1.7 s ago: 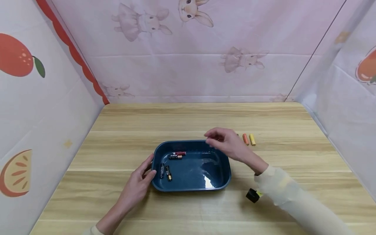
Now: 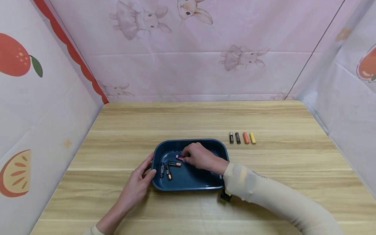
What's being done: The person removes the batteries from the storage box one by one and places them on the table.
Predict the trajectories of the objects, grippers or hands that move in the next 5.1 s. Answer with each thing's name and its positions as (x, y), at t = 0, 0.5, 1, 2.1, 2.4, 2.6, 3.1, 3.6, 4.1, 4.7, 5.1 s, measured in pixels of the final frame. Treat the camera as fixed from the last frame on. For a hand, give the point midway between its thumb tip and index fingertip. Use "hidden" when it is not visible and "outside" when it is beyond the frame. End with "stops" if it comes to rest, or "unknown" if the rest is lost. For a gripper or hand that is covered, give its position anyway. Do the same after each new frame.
dark red battery: (181, 158) (182, 159) (189, 145) (262, 114) (266, 123) (264, 129) (260, 137) stops
right hand: (179, 158) (182, 162) (190, 150) (257, 119) (261, 127) (260, 133) (257, 141) (255, 142) (255, 142) (255, 142) (256, 139)

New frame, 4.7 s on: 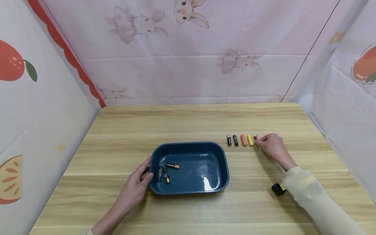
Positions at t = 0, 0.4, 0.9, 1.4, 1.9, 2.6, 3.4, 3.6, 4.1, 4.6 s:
black and copper battery: (173, 166) (173, 166) (173, 166) (173, 166) (173, 166) (173, 166) (175, 167) (174, 165) (183, 153) (209, 135)
right hand: (253, 144) (254, 141) (238, 123) (194, 144) (175, 161) (174, 168) (173, 163) (172, 161) (180, 149) (205, 134)

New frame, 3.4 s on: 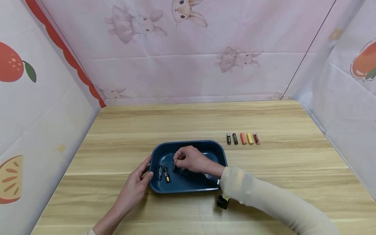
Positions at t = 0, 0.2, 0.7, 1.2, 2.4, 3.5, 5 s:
black and copper battery: (175, 166) (174, 164) (183, 151) (208, 133) (265, 134) (265, 139) (265, 139)
right hand: (173, 162) (172, 159) (179, 147) (204, 133) (261, 134) (260, 139) (256, 124)

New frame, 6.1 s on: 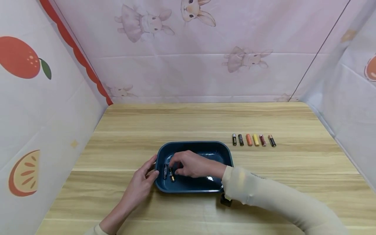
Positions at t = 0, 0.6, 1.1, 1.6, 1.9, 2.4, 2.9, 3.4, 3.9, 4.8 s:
black and gold battery: (172, 174) (172, 175) (173, 182) (174, 168) (183, 150) (216, 122) (266, 102) (282, 120) (281, 138) (278, 140)
right hand: (170, 170) (168, 172) (171, 180) (175, 170) (185, 153) (216, 125) (262, 107) (278, 123) (277, 140) (274, 143)

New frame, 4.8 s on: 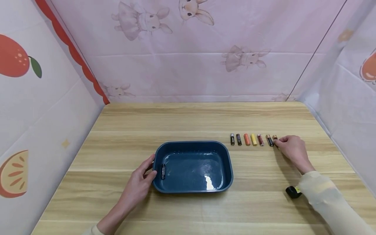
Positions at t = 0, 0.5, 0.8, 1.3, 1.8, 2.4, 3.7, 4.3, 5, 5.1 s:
black battery with white lettering: (163, 172) (163, 172) (163, 172) (163, 172) (163, 172) (163, 172) (162, 171) (160, 172) (169, 162) (171, 158)
right hand: (272, 143) (273, 142) (274, 140) (276, 141) (272, 130) (210, 141) (160, 170) (157, 171) (167, 157) (170, 154)

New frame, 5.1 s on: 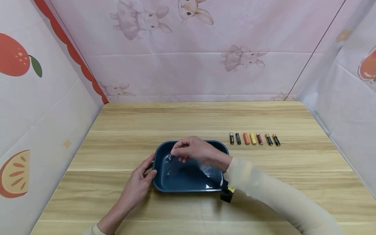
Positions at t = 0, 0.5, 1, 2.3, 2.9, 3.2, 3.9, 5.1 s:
black battery with white lettering: (170, 157) (196, 125) (246, 98) (287, 139) stops
right hand: (170, 153) (196, 126) (244, 103) (283, 139) (280, 141) (280, 141) (281, 141) (275, 127)

